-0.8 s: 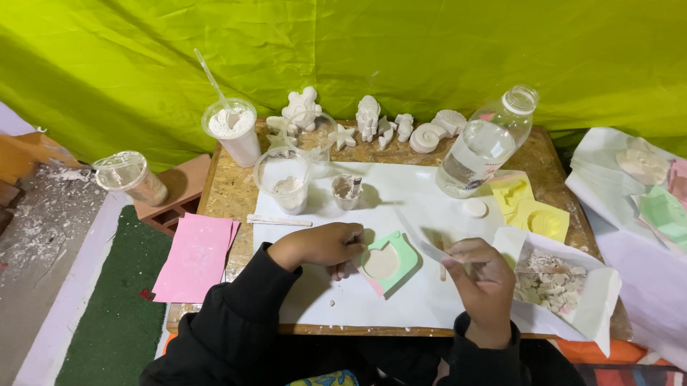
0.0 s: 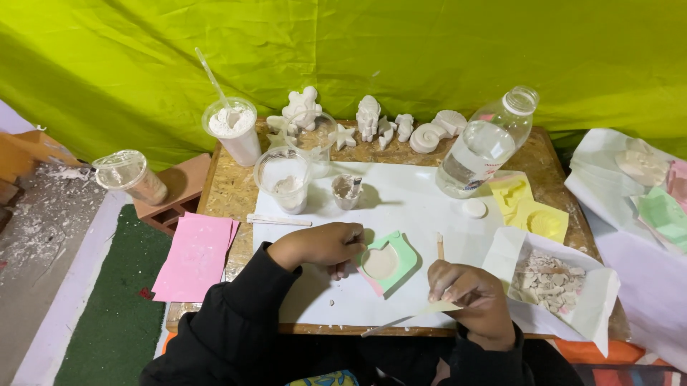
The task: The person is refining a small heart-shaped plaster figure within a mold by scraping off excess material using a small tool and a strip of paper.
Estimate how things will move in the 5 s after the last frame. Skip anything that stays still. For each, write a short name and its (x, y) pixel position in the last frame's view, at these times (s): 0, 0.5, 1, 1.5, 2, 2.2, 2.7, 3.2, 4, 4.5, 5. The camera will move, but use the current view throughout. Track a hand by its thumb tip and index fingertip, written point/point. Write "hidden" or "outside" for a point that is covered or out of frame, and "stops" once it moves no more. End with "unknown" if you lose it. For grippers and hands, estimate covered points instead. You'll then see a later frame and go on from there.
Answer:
pale folded paper strip: (413, 315) (407, 290) (410, 280) (411, 288) (421, 273) (421, 253) (433, 298) (429, 310) (426, 271) (408, 263) (416, 314)
right hand: (436, 307)/(446, 302) (435, 294)/(448, 290) (445, 287)/(454, 287) (445, 295)/(460, 291) (450, 289)/(461, 285) (454, 265)/(469, 268) (457, 300)/(470, 296) (461, 302)/(463, 303) (460, 287)/(471, 286) (437, 271)/(453, 272) (441, 301)/(453, 305)

